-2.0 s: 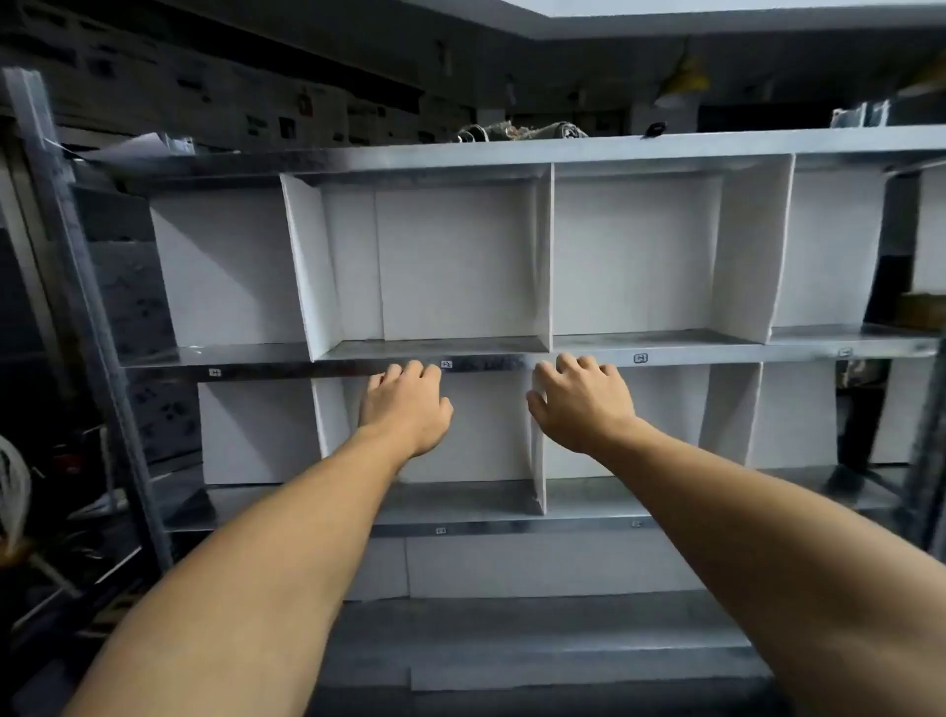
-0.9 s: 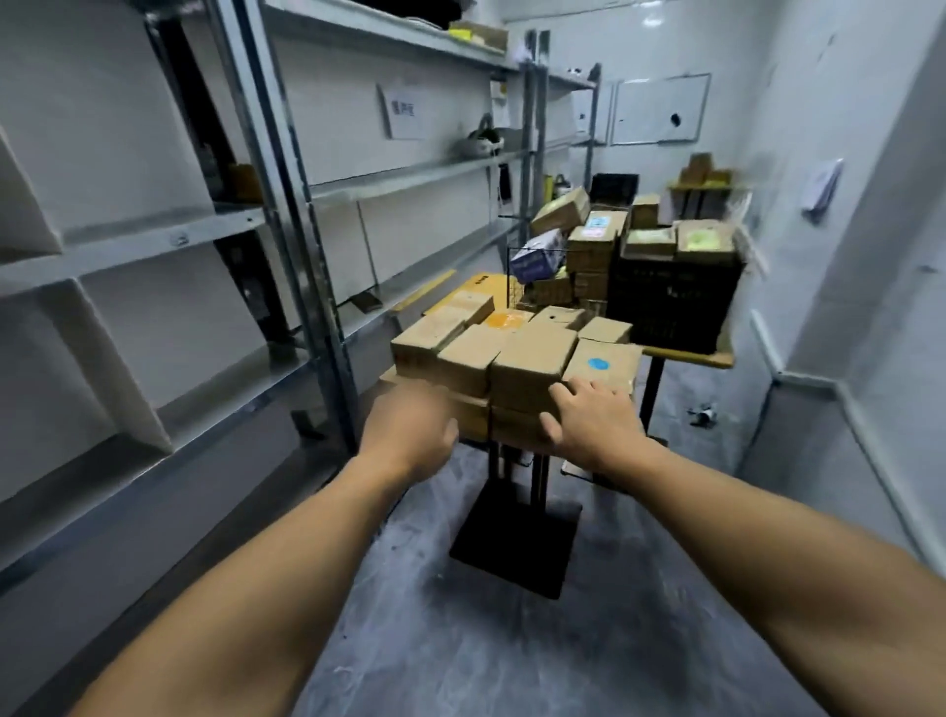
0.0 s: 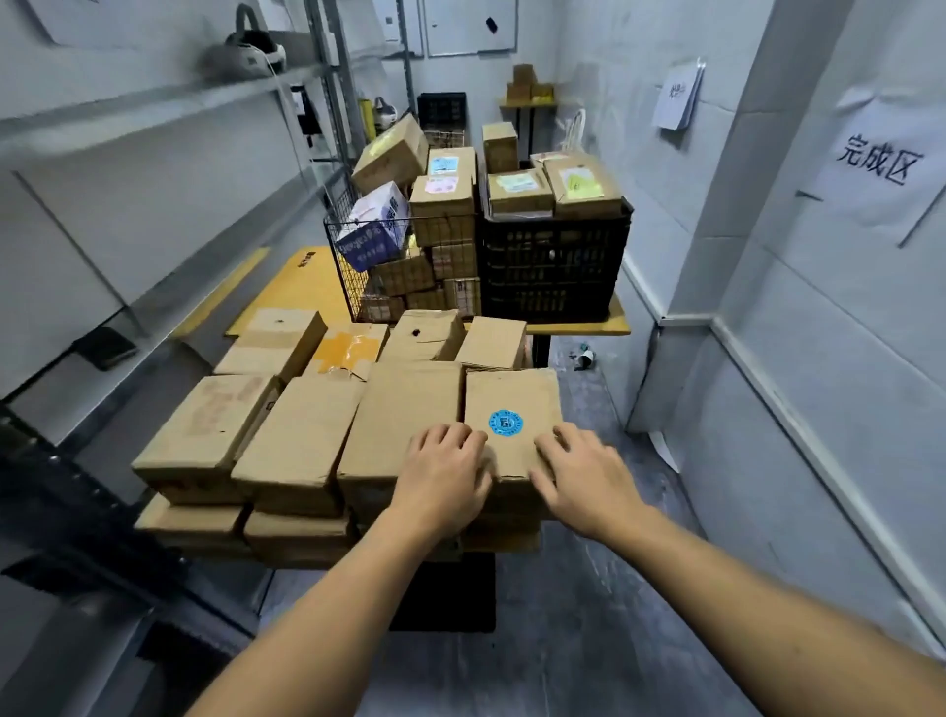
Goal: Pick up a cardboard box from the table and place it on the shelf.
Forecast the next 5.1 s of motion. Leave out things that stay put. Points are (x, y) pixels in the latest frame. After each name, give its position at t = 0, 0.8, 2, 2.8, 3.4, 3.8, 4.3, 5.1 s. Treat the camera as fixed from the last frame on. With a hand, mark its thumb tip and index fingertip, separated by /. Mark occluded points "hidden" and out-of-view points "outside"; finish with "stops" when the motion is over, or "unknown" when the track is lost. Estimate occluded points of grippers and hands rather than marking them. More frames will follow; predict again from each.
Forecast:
cardboard box with round blue sticker and blue-topped label: (511, 436) (540, 420) (597, 398) (585, 417) (554, 426) (430, 463) outside hidden
left hand: (492, 463)/(486, 434) (502, 436)/(490, 412) (588, 438)/(571, 400) (582, 455)/(543, 410) (556, 490)/(508, 435) (410, 582)/(354, 509) unknown
right hand: (529, 464)/(541, 445) (567, 446)/(575, 420) (630, 431)/(648, 393) (676, 430)/(664, 410) (605, 471)/(619, 404) (486, 513)/(501, 430) outside unknown

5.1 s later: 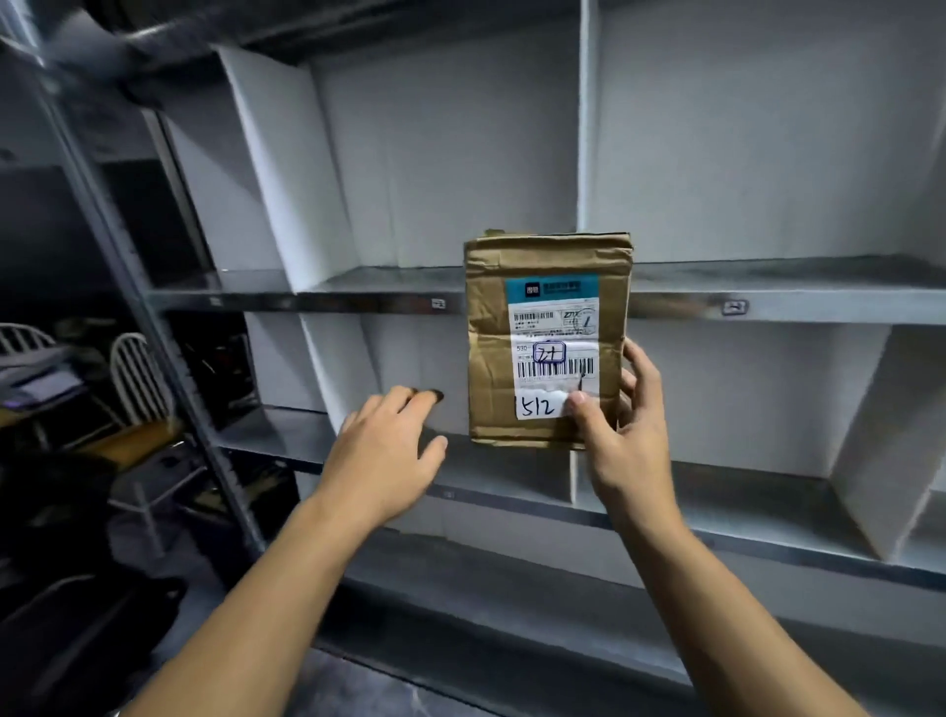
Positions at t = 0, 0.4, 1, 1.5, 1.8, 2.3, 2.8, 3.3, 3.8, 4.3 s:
cardboard box with round blue sticker and blue-topped label: (547, 340) (433, 240) (343, 199) (277, 272) (263, 335) (181, 381) (188, 363) (226, 368) (225, 372) (221, 376)
left hand: (445, 429)/(438, 385) (370, 356)/(362, 323) (312, 315)/(311, 288) (288, 371)/(298, 344) (278, 400)/(291, 378) (199, 448)/(209, 429) (173, 420)/(187, 405) (193, 421)/(206, 409) (189, 429)/(202, 416) (212, 434)/(231, 420)
right hand: (576, 390)/(622, 335) (466, 284)/(494, 237) (382, 235)/(402, 194) (353, 327)/(371, 294) (353, 389)/(364, 355) (259, 434)/(276, 402) (240, 401)/(268, 385) (260, 410)/(285, 391) (259, 419)/(286, 396) (263, 452)/(280, 447)

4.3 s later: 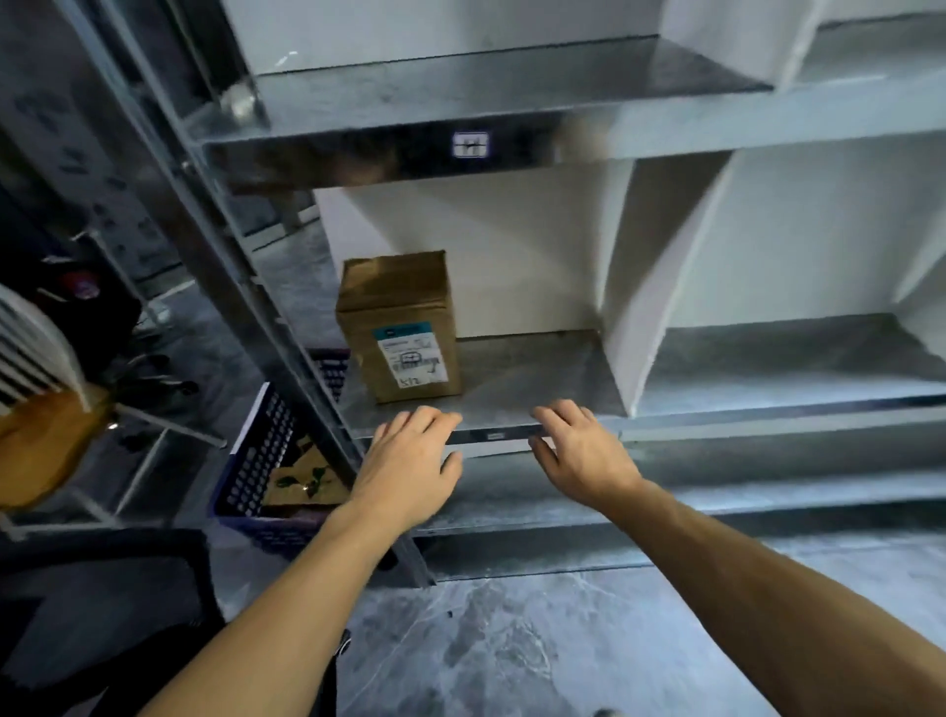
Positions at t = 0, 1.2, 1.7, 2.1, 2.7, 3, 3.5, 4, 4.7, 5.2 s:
left hand: (459, 443)/(458, 404) outside outside outside unknown
right hand: (534, 439)/(538, 419) outside outside outside unknown

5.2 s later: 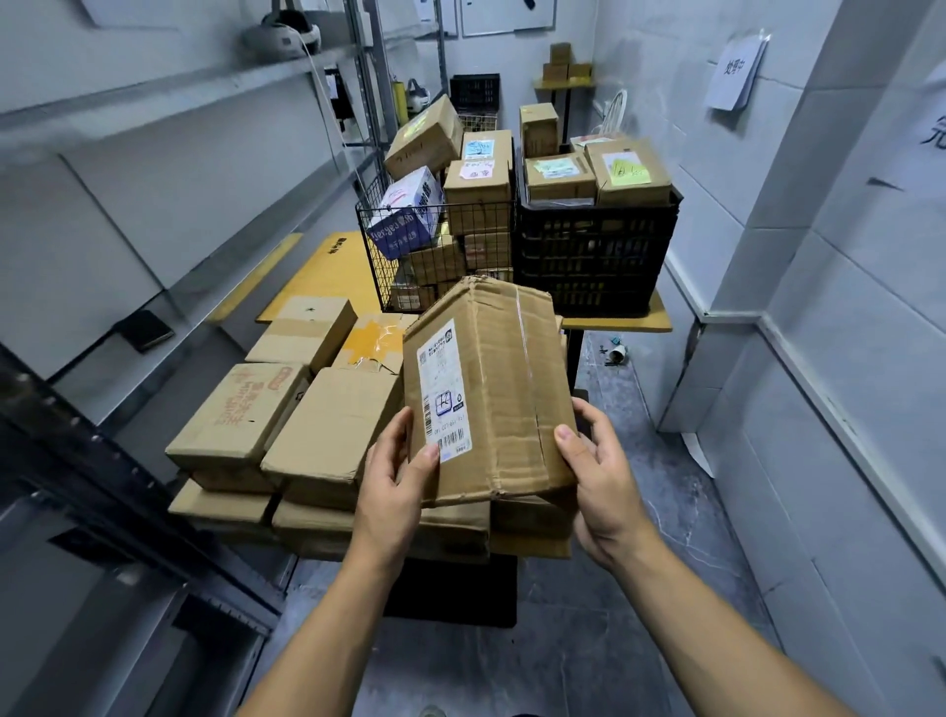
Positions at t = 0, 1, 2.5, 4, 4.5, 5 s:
large cardboard box with white QR-code label: (488, 392) (297, 511) hidden hidden hidden hidden
left hand: (439, 444)/(412, 407) (280, 604)/(210, 549) unknown
right hand: (551, 431)/(558, 405) (355, 564)/(371, 466) unknown

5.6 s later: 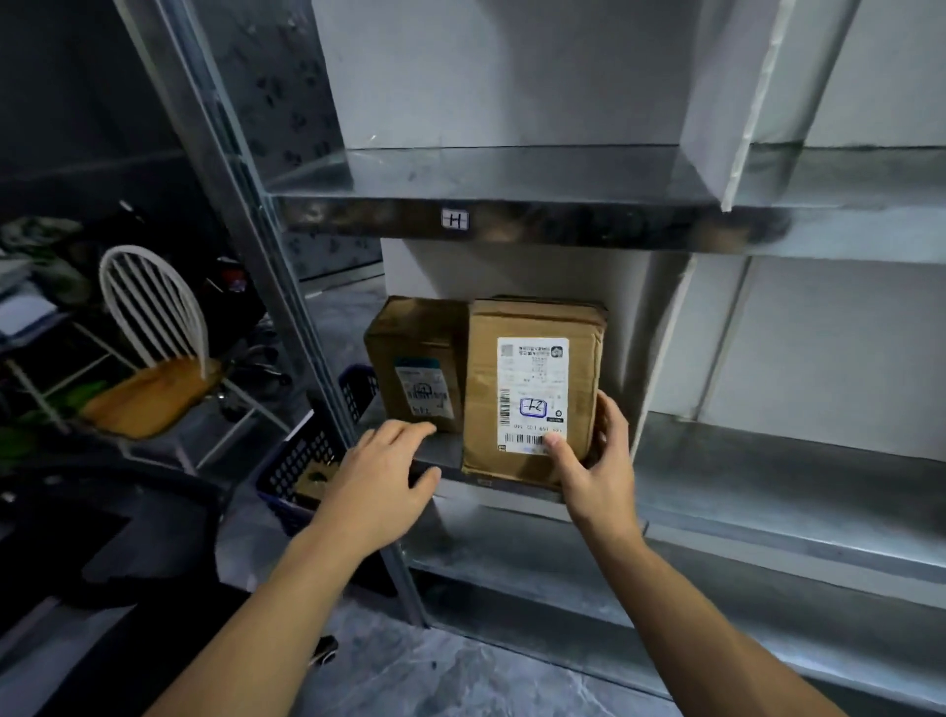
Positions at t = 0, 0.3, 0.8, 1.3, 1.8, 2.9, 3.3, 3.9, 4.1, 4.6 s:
large cardboard box with white QR-code label: (532, 390) (539, 361) (550, 360) (545, 365) (534, 374) hidden hidden hidden hidden hidden
left hand: (439, 462)/(433, 417) (458, 439)/(460, 401) (469, 445)/(474, 414) (463, 450)/(469, 422) (473, 528)/(485, 492) unknown
right hand: (547, 434)/(595, 390) (552, 401)/(599, 373) (561, 416)/(604, 392) (557, 430)/(592, 407) (572, 571)/(597, 550) unknown

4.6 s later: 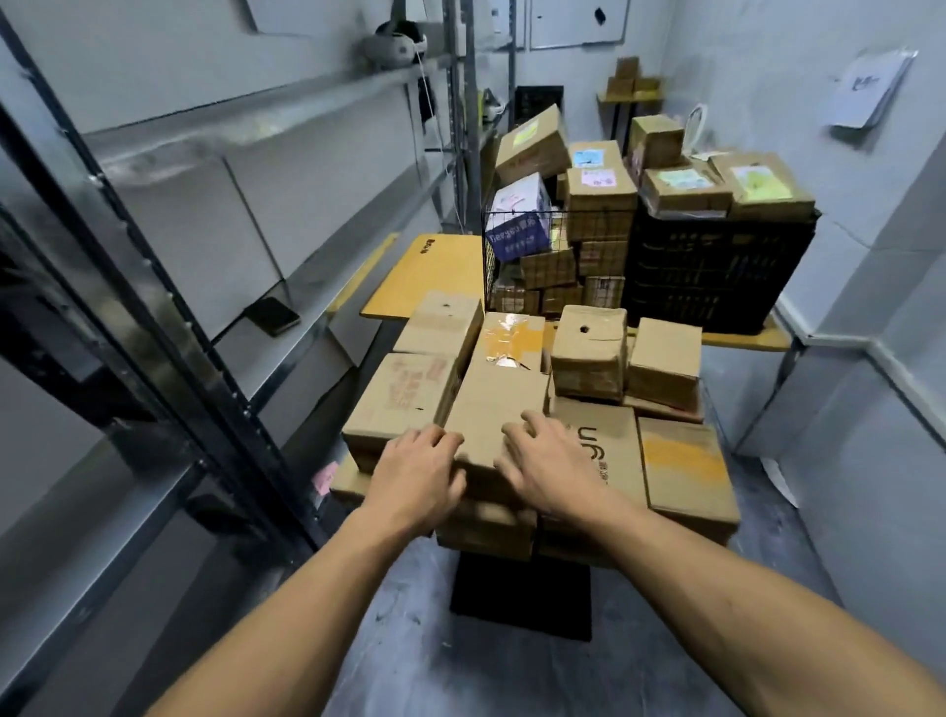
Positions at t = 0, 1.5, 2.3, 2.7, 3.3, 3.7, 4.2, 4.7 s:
small cardboard box with white and light blue label: (495, 421) (533, 409) (527, 402) (515, 395) (422, 423) (203, 568) hidden hidden
left hand: (465, 466)/(460, 434) (496, 432)/(486, 405) (499, 437)/(491, 403) (486, 443)/(465, 402) (400, 492)/(371, 444) outside/(81, 684) unknown
right hand: (494, 457)/(506, 431) (567, 442)/(569, 414) (572, 433)/(576, 409) (568, 429)/(575, 394) (454, 459)/(473, 398) (241, 641)/(248, 543) unknown

